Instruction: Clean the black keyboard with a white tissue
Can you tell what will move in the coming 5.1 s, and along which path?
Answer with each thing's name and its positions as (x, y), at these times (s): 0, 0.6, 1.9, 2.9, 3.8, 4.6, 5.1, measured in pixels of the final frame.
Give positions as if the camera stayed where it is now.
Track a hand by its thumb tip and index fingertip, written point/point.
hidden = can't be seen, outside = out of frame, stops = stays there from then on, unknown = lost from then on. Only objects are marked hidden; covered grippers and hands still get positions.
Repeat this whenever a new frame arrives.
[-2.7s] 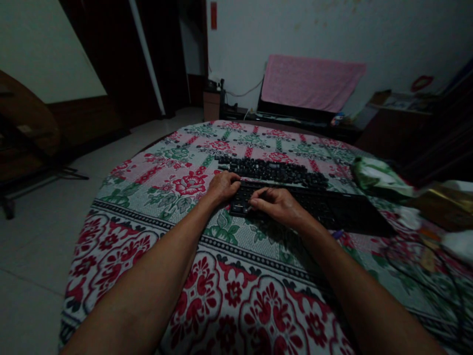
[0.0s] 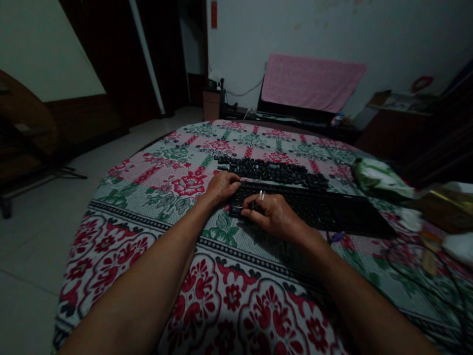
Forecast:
wire keycap puller: (260, 197) (252, 205) (265, 192) stops
black keycap: hidden (247, 211) (264, 193) (226, 176) (222, 169) stops
left hand: (238, 184)/(240, 180) (240, 184)/(240, 181) (257, 202)/(258, 200) (222, 181)/(222, 184) (217, 174)/(218, 173) (218, 173)/(220, 168) (229, 173)/(228, 175)
right hand: (245, 212)/(243, 212) (251, 196)/(253, 198) (267, 186)/(265, 190) (266, 188)/(265, 193) stops

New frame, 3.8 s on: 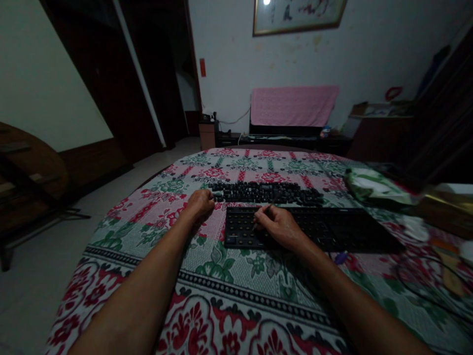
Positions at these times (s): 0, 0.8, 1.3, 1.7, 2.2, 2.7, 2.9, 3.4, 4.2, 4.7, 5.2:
wire keycap puller: (257, 223) (259, 220) (254, 222) (233, 236) (232, 233) (229, 234) (231, 231) (233, 233) (249, 216) (255, 212) (255, 212)
black keycap: hidden hidden hidden hidden hidden hidden hidden (228, 243) (245, 218) (208, 202) (205, 206)
left hand: (211, 202)/(212, 201) (211, 201)/(214, 196) (222, 200)/(222, 202) (229, 212)/(232, 209) (229, 211)/(233, 207) (230, 212)/(233, 207) (230, 212)/(232, 206) (230, 212)/(234, 209) (244, 224)/(246, 226) (208, 202)/(211, 205) (202, 211)/(207, 212)
right hand: (257, 213)/(257, 218) (257, 214)/(257, 218) (252, 215)/(253, 218) (232, 231)/(233, 231) (232, 227)/(232, 229) (229, 233)/(229, 235) (225, 240)/(225, 239) (231, 226)/(233, 226) (250, 211)/(250, 212) (250, 215)/(249, 217) (250, 216)/(250, 219)

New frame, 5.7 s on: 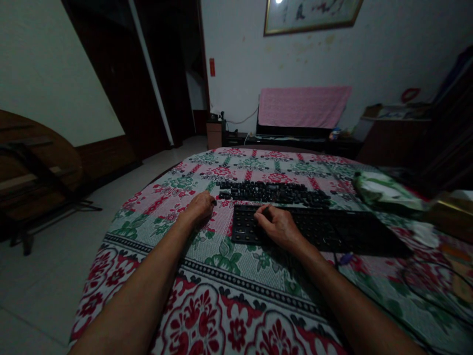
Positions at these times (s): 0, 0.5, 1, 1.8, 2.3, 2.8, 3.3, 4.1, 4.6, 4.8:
black keyboard: (318, 231) (318, 231) (318, 231) (318, 231) (304, 228) (297, 228) (296, 227) (283, 225) stops
wire keycap puller: (264, 210) (265, 210) (266, 209) (279, 203) (311, 207) (365, 213) (372, 215) (358, 216) (360, 219) (361, 219)
left hand: (212, 204)/(213, 207) (211, 204)/(214, 204) (214, 196)/(215, 195) (226, 198)/(228, 190) (240, 206)/(243, 203) (234, 214)/(244, 202) (231, 212)/(241, 202) (224, 206)/(228, 201) (234, 205)/(233, 203) (237, 204)/(233, 206)
right hand: (258, 214)/(257, 217) (258, 214)/(257, 216) (258, 214)/(257, 216) (275, 199)/(273, 203) (306, 207)/(307, 218) (368, 219)/(362, 217) (375, 225)/(369, 222) (360, 223)/(354, 222) (362, 225)/(355, 223) (365, 224)/(356, 222)

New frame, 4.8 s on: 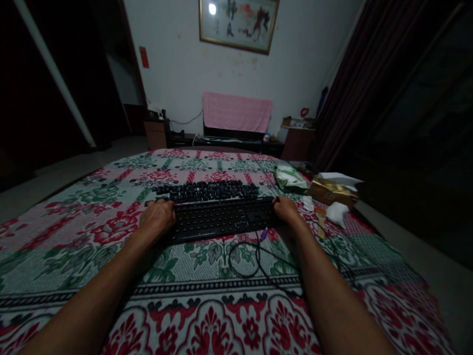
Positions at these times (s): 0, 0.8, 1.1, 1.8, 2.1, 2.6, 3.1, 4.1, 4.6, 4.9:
wire keycap puller: (276, 200) (263, 201) (261, 200) (285, 205) (287, 205) (291, 205) (289, 205) (286, 203) hidden hidden
left hand: (174, 208)/(172, 210) (251, 195)/(251, 196) (252, 189)/(253, 192) (261, 207)/(261, 201) (269, 220)/(263, 204) (268, 227)/(264, 205) stops
right hand: (278, 204)/(274, 204) (267, 206)/(260, 203) (268, 204)/(258, 204) (287, 210)/(287, 209) (289, 209)/(290, 210) (292, 211)/(290, 210) (291, 213)/(288, 209) (289, 212)/(286, 209) (298, 208)/(301, 206) (300, 205)/(305, 199)

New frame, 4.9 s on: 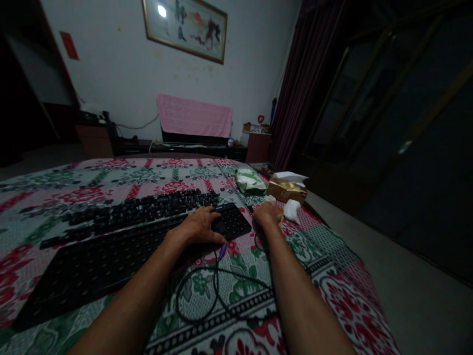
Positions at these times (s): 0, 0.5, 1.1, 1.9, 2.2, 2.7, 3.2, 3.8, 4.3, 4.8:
small crumpled white tissue: (271, 200) (221, 197) (253, 200) (250, 206) stops
white wet wipe: hidden hidden hidden hidden hidden (243, 182) (244, 180) (185, 209) (167, 210) (155, 229)
left hand: (224, 242)/(220, 217) (216, 205)/(214, 191) (227, 221)/(229, 212) (225, 228)/(230, 221) (223, 222)/(225, 215) (220, 221)/(224, 215) (220, 221)/(224, 215) (176, 207)/(180, 200) (120, 220)/(129, 213) (95, 235)/(105, 227)
right hand: (259, 208)/(263, 201) (227, 198)/(223, 194) (252, 205)/(249, 201) (254, 188)/(251, 184) (245, 188)/(246, 183) (242, 184)/(246, 184) (246, 179)/(245, 181) (187, 193)/(185, 200) (176, 212)/(170, 209) (161, 236)/(159, 236)

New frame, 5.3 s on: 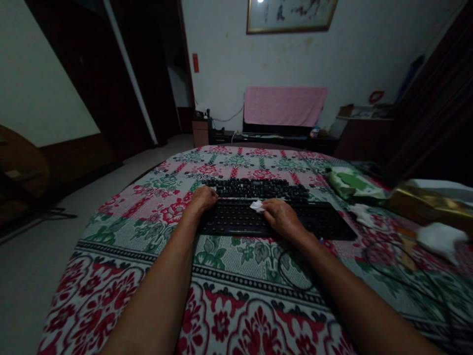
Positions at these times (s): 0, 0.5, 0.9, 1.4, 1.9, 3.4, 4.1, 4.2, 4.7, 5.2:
white wet wipe: (257, 206) (262, 204) (264, 207) (254, 204) (249, 207) (243, 204) (240, 205) (238, 206) (234, 204) (220, 198)
left hand: (215, 200)/(217, 198) (218, 200)/(220, 200) (216, 201)/(220, 199) (211, 199)/(215, 198) (246, 209)/(248, 209) (238, 203)/(240, 200) (238, 205)/(243, 206) (236, 205)/(240, 207) (231, 203)/(235, 200) (217, 198)/(220, 195)
right hand: (264, 211)/(260, 210) (269, 208)/(265, 208) (270, 210)/(270, 211) (263, 209)/(259, 208) (251, 209)/(250, 209) (253, 218)/(253, 207) stops

